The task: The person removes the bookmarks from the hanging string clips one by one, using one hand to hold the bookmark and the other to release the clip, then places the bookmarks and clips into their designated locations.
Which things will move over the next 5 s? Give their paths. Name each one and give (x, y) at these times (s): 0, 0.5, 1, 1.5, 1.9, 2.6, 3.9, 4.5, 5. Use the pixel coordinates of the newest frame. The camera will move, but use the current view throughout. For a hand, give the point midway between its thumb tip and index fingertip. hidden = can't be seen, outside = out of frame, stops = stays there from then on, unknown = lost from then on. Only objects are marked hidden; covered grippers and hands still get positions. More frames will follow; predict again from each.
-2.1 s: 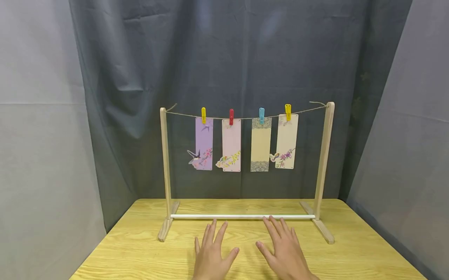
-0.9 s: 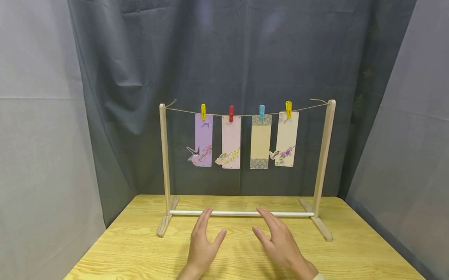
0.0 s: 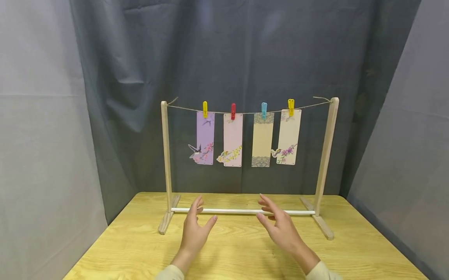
left hand: (217, 203) (211, 195) (208, 179) (205, 170) (199, 167) (203, 162) (202, 157) stops
right hand: (264, 201) (261, 195) (258, 183) (255, 175) (252, 165) (248, 149) (240, 131) (238, 127) (236, 126)

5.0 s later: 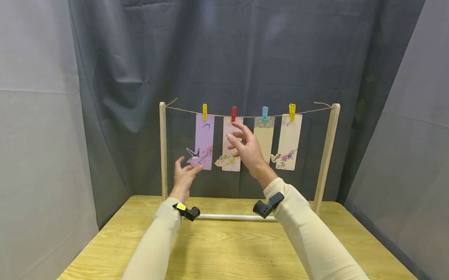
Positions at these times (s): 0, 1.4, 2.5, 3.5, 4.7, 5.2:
right hand: (237, 129) (217, 113) (215, 110) (211, 113) (213, 110) (215, 108)

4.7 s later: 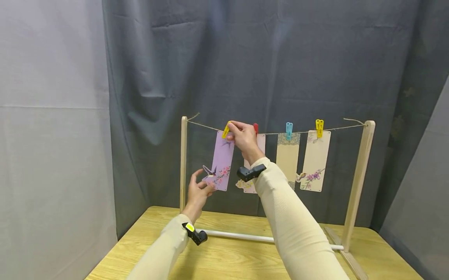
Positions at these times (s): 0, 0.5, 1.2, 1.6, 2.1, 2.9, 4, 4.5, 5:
purple bookmark with bird and blossoms: (222, 161) (224, 160) (225, 160) (225, 160) (225, 161) (224, 161) (226, 165) (229, 169) (229, 174)
yellow clothespin: (227, 130) (228, 128) (230, 126) (234, 125) (233, 125) (233, 127) (243, 141) (244, 145) (244, 150)
left hand: (216, 176) (217, 175) (216, 175) (216, 175) (217, 175) (216, 176) (218, 181) (221, 185) (221, 189)
right hand: (234, 123) (237, 122) (242, 121) (246, 120) (246, 120) (246, 123) (255, 134) (256, 138) (255, 143)

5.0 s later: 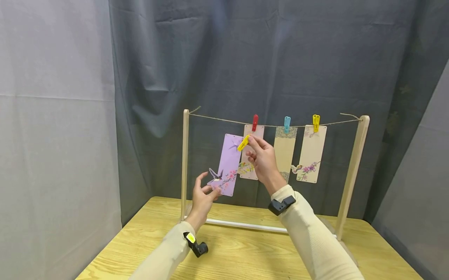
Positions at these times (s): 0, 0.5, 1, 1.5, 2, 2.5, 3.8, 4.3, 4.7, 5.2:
purple bookmark with bird and blossoms: (229, 165) (232, 169) (233, 178) (235, 186) (233, 191) (236, 198) (237, 215) (219, 217) (216, 224) (208, 232)
yellow clothespin: (243, 143) (248, 149) (255, 161) (255, 168) (264, 176) (267, 185) (277, 208) (277, 212) (279, 218) (282, 227)
left hand: (220, 179) (223, 184) (224, 193) (226, 200) (223, 204) (224, 211) (225, 227) (208, 230) (205, 235) (196, 241)
right hand: (254, 137) (258, 143) (265, 153) (265, 160) (274, 168) (277, 176) (286, 198) (285, 203) (284, 208) (287, 216)

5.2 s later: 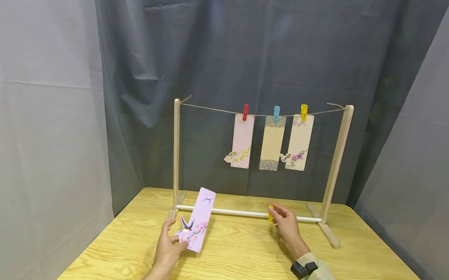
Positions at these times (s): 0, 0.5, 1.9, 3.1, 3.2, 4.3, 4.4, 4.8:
purple bookmark with bird and blossoms: (200, 219) (190, 228) (186, 235) stops
yellow clothespin: (271, 213) (272, 216) (271, 220) (275, 223) stops
left hand: (189, 228) (185, 233) (182, 241) (181, 243) stops
right hand: (275, 203) (276, 205) (272, 215) (275, 219) stops

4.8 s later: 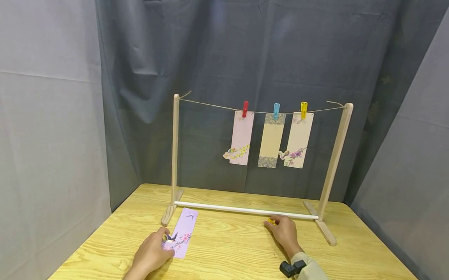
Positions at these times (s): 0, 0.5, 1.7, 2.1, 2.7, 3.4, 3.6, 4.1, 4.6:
right hand: (272, 218) (273, 218) (278, 219) (278, 219) (278, 217) (277, 215) (277, 215) (277, 214) (279, 204)

